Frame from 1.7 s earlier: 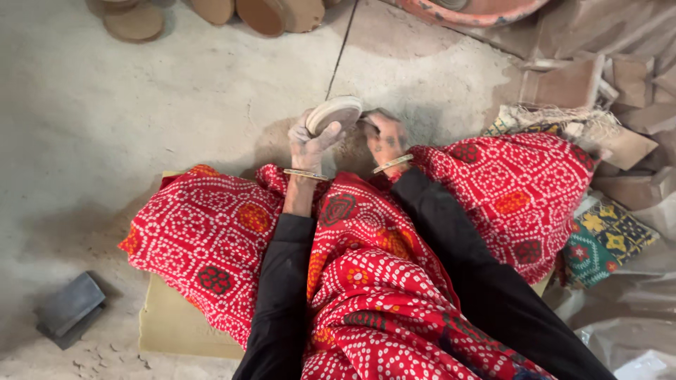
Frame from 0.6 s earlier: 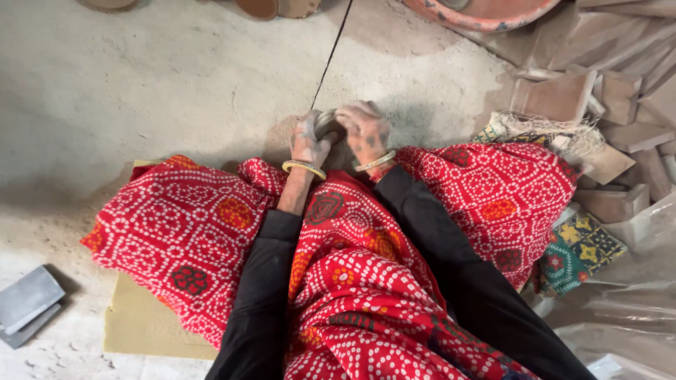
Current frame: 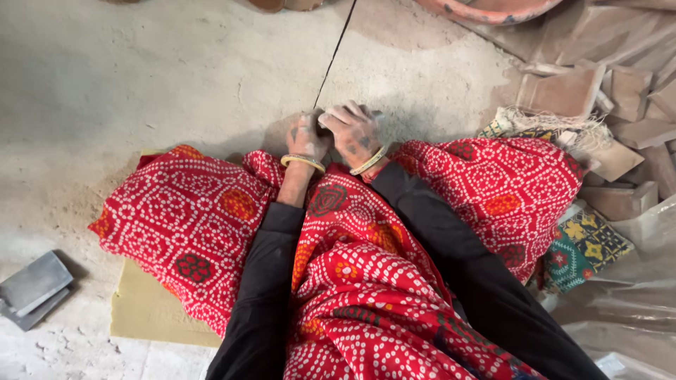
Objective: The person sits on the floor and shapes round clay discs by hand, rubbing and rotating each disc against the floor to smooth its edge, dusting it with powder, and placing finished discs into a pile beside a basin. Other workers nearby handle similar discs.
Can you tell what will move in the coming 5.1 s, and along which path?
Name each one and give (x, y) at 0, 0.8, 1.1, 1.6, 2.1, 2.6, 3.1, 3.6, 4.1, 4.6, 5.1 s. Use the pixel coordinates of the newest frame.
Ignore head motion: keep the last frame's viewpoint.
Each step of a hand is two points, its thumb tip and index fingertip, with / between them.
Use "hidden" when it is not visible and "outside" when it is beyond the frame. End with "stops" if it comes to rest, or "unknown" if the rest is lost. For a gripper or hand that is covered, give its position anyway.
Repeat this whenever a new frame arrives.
small stack of grey clay discs: (320, 123) (331, 118) (327, 122) (329, 127) (326, 123) (336, 116) (328, 116) (332, 121) (328, 113) (320, 112) (336, 107)
small dark sandpaper piece: hidden (355, 111) hidden hidden hidden (362, 107) hidden hidden hidden (373, 99) (378, 91)
left hand: (326, 134)/(323, 114) (335, 130)/(326, 114) (333, 129)/(331, 110) (333, 134)/(335, 113) (331, 130)/(332, 110) (343, 124)/(338, 106) (336, 120)/(339, 105) (338, 123)/(335, 104) (336, 116)/(332, 99) (322, 121)/(320, 96) (345, 101)/(339, 81)
right hand: (332, 130)/(325, 124) (354, 110)/(355, 107) (341, 121)/(339, 118) (343, 125)/(335, 121) (335, 121)/(335, 119) (357, 109)/(358, 105) (338, 116)/(335, 110) (350, 118)/(343, 113) (342, 105)/(341, 100) (334, 105)/(325, 97) (347, 111)/(333, 101)

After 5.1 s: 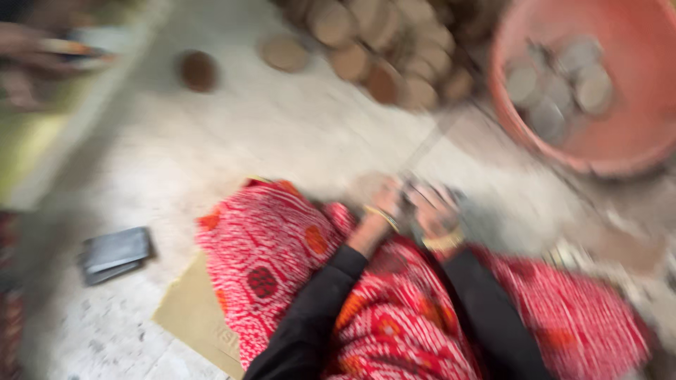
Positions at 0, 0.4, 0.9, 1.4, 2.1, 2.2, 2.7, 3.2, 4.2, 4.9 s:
small stack of grey clay discs: (405, 194) (414, 184) (409, 193) (417, 193) (407, 193) (406, 195) (403, 188) (382, 190) (391, 191) (406, 176)
small dark sandpaper piece: (452, 195) (455, 190) (461, 192) (468, 196) (429, 194) (430, 195) (432, 196) (437, 196) hidden (446, 179)
left hand: (415, 191)/(413, 174) (422, 197)/(424, 175) (414, 205)/(419, 177) (417, 200)/(423, 178) (406, 207)/(410, 191) (406, 206)/(413, 190) (403, 199)/(403, 187) (384, 199)/(393, 181) (393, 198)/(396, 180) (423, 159)/(408, 127)
right hand: (418, 203)/(409, 190) (424, 195)/(415, 188) (426, 195)/(419, 185) (439, 195)/(432, 187) (427, 196)/(430, 190) (422, 195)/(422, 188) (431, 200)/(430, 197) (398, 198)/(395, 192) (409, 189)/(412, 186) (433, 176)/(448, 170)

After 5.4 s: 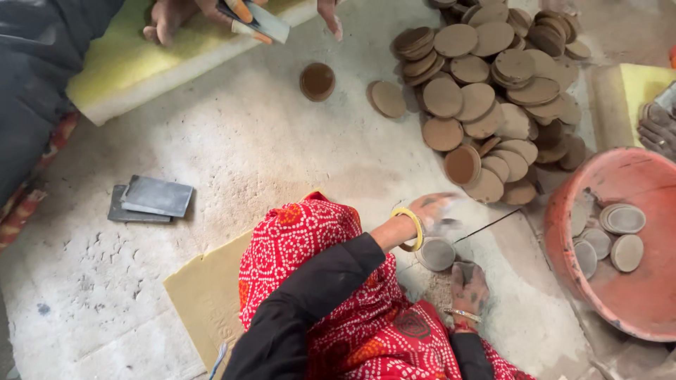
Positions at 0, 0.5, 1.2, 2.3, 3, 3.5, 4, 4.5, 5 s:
left hand: (460, 233)/(477, 201) (482, 204)/(511, 168) (482, 136)/(469, 85) (392, 187)/(396, 168) (468, 139)/(471, 97) (398, 107)/(402, 106) (358, 315)/(379, 302) (311, 378)/(215, 372) (415, 147)/(413, 119)
right hand: (454, 266)/(471, 265) (457, 268)/(465, 265) (450, 253)/(461, 252) (450, 269)/(464, 267) (455, 272)/(464, 267) (452, 273)/(462, 268) (451, 270)/(462, 266) (452, 266)/(462, 262) (457, 241)/(466, 237)

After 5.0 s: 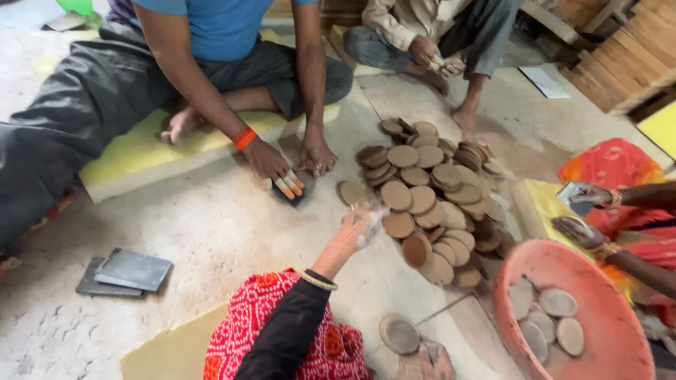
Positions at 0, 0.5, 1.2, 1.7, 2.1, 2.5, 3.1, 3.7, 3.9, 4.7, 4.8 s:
small stack of grey clay discs: (399, 334) (399, 334) (399, 334) (399, 334) (396, 347) (410, 363) (409, 366) (409, 366) (408, 369) (411, 377) (402, 372)
small dark sandpaper piece: (431, 351) (432, 357) (418, 366) (437, 377) (424, 372) (433, 374) (416, 355) (419, 348) (418, 352) (430, 355) (417, 354)
left hand: (377, 236)/(374, 213) (374, 295)/(383, 275) (350, 307)/(359, 295) (358, 323)/(356, 316) (379, 355)/(375, 321) (395, 374)/(400, 355) (401, 379)/(406, 359) outside/(413, 360) (420, 376)/(420, 367) outside/(400, 373) outside/(393, 378)
right hand: (422, 328)/(431, 325) (420, 349)/(430, 346) (410, 362)/(421, 360) (428, 369)/(439, 368) (416, 366)/(425, 365) (427, 369)/(434, 369) (411, 358)/(424, 349) (424, 347)/(424, 342) (413, 352)/(423, 343) (435, 350)/(423, 353) (424, 354)/(420, 353)

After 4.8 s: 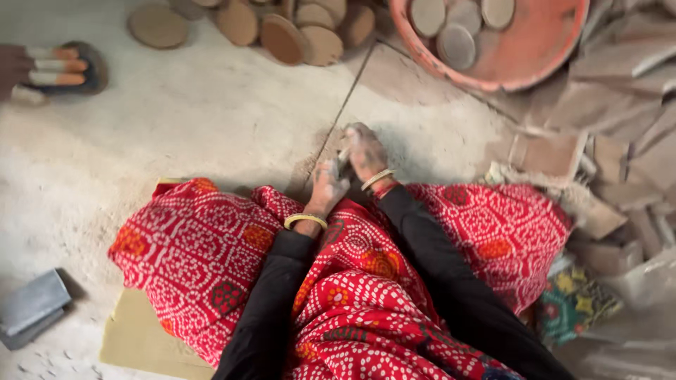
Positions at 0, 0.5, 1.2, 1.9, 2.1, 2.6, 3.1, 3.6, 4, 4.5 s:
small stack of grey clay discs: (342, 159) (339, 163) (344, 154) (358, 153) (341, 148) (346, 157) (350, 153) (347, 151) (335, 158) (337, 162)
small dark sandpaper piece: (348, 134) (346, 135) (357, 127) (366, 121) (345, 131) (352, 131) (355, 132) (347, 133) hidden hidden
left hand: (348, 177)/(346, 162) (346, 183)/(344, 175) (365, 164)/(370, 144) (361, 173)/(360, 128) (365, 162)/(355, 141) (352, 175)/(345, 158) (360, 172)/(359, 146) (364, 161)/(357, 148) (360, 165)/(355, 159) (346, 177)/(341, 159)
right hand: (352, 130)/(351, 130) (348, 137)/(352, 134) (350, 126)/(351, 124) (364, 122)/(357, 121) (343, 148)/(343, 137) (352, 122)/(347, 135) (354, 131)/(348, 124) (346, 121)/(344, 129) (335, 140)/(341, 136) (326, 151)/(335, 143)

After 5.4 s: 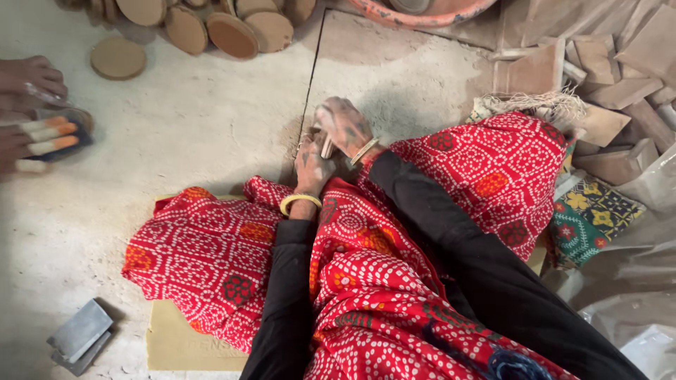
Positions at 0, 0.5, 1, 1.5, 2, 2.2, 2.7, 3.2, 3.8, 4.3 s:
small stack of grey clay discs: (326, 146) (328, 150) (332, 144) (330, 145) (329, 147) (329, 147) (331, 141) (325, 146) (327, 124) (323, 124)
small dark sandpaper piece: hidden hidden (326, 117) (326, 118) (327, 120) (327, 121) (328, 117) (319, 129) (369, 120) (348, 104)
left hand: (333, 158)/(328, 135) (343, 163)/(331, 135) (341, 161)/(333, 128) (342, 149)/(342, 130) (335, 160)/(326, 134) (338, 155)/(334, 130) (340, 153)/(329, 142) (341, 153)/(330, 138) (336, 136)/(330, 116) (332, 128)/(324, 112)
right hand: (322, 117)/(322, 117) (318, 118)/(323, 114) (324, 110)/(329, 112) (310, 129)/(316, 113) (304, 146)/(302, 121) (322, 109)/(323, 115) (325, 113)/(324, 112) (327, 120)/(328, 123) (371, 99)/(362, 112) (352, 109)/(351, 103)

